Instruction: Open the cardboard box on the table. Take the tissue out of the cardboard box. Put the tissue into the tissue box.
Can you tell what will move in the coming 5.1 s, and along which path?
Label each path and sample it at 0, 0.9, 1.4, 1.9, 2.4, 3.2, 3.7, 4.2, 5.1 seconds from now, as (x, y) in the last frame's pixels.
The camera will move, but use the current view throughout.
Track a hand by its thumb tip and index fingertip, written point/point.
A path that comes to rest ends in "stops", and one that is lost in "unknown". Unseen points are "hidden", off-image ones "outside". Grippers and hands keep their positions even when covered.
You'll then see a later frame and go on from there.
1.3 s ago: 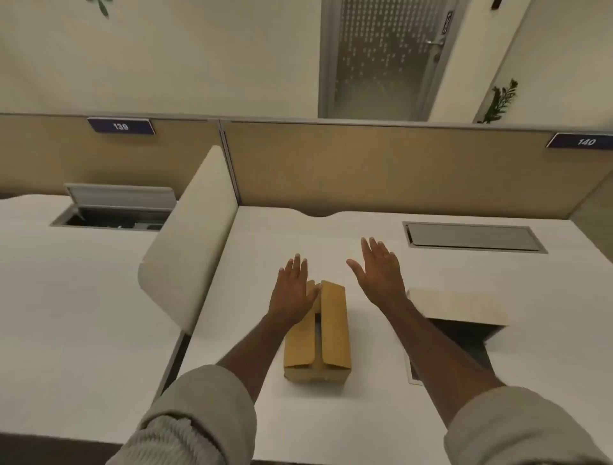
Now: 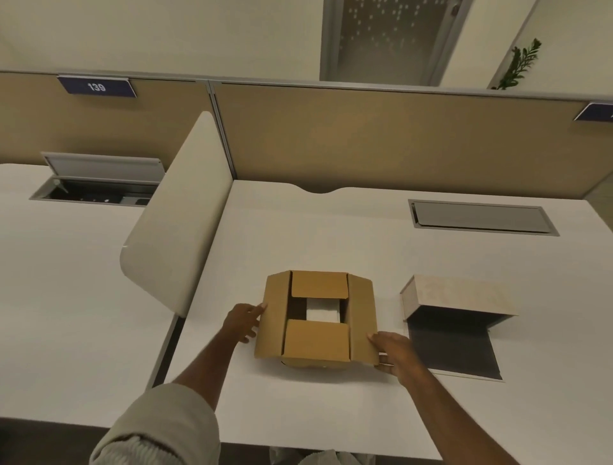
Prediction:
stack of white tissues: (323, 310) (323, 310) (323, 310) (323, 310) (323, 314) (330, 308) (327, 294) (327, 310) (474, 351)
left hand: (267, 302)/(260, 314) (299, 288)/(314, 259) (295, 258)/(276, 251) (317, 297)/(314, 290) (322, 312)/(309, 318) (343, 315)/(330, 304) (346, 311)/(326, 280) (330, 336)/(327, 288) (443, 361)/(448, 325)
right hand: (369, 335)/(375, 335) (312, 323)/(311, 312) (321, 364)/(316, 368) (328, 300)/(323, 286) (320, 275)/(322, 265) (319, 261)/(321, 250) (331, 322)/(299, 270) (344, 323)/(333, 291) (477, 366)/(467, 334)

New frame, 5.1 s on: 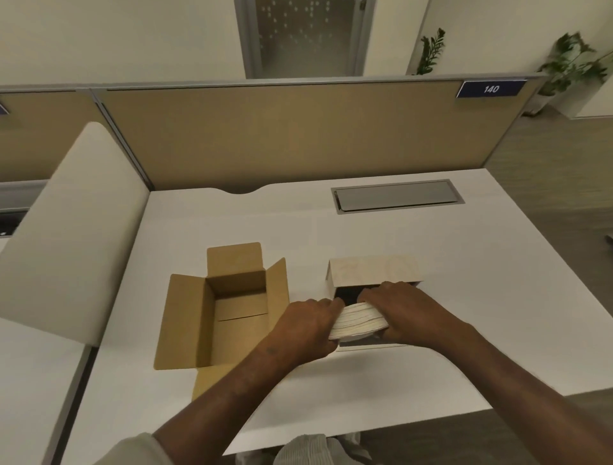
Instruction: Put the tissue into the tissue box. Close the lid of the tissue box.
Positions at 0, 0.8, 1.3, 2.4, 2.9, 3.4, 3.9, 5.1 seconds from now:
stack of white tissues: (357, 321) (375, 325) (374, 316) (375, 307) (376, 307) (376, 305) (376, 305) hidden
beige wood-patterned tissue box: (374, 280) (374, 280) (374, 280) (374, 280) (374, 280) (374, 280) (371, 280) (382, 316)
left hand: (341, 336)/(344, 301) (356, 340)/(347, 314) (350, 323)/(322, 298) (352, 293)/(318, 290) (353, 295)/(300, 282) (333, 295)/(311, 276) (330, 248)/(324, 267) (352, 322)/(333, 298)
right hand: (370, 335)/(361, 307) (399, 339)/(393, 315) (404, 322)/(402, 307) (403, 295)/(406, 303) (403, 297)/(434, 289) (419, 286)/(436, 275) (403, 246)/(402, 261) (416, 319)/(417, 299)

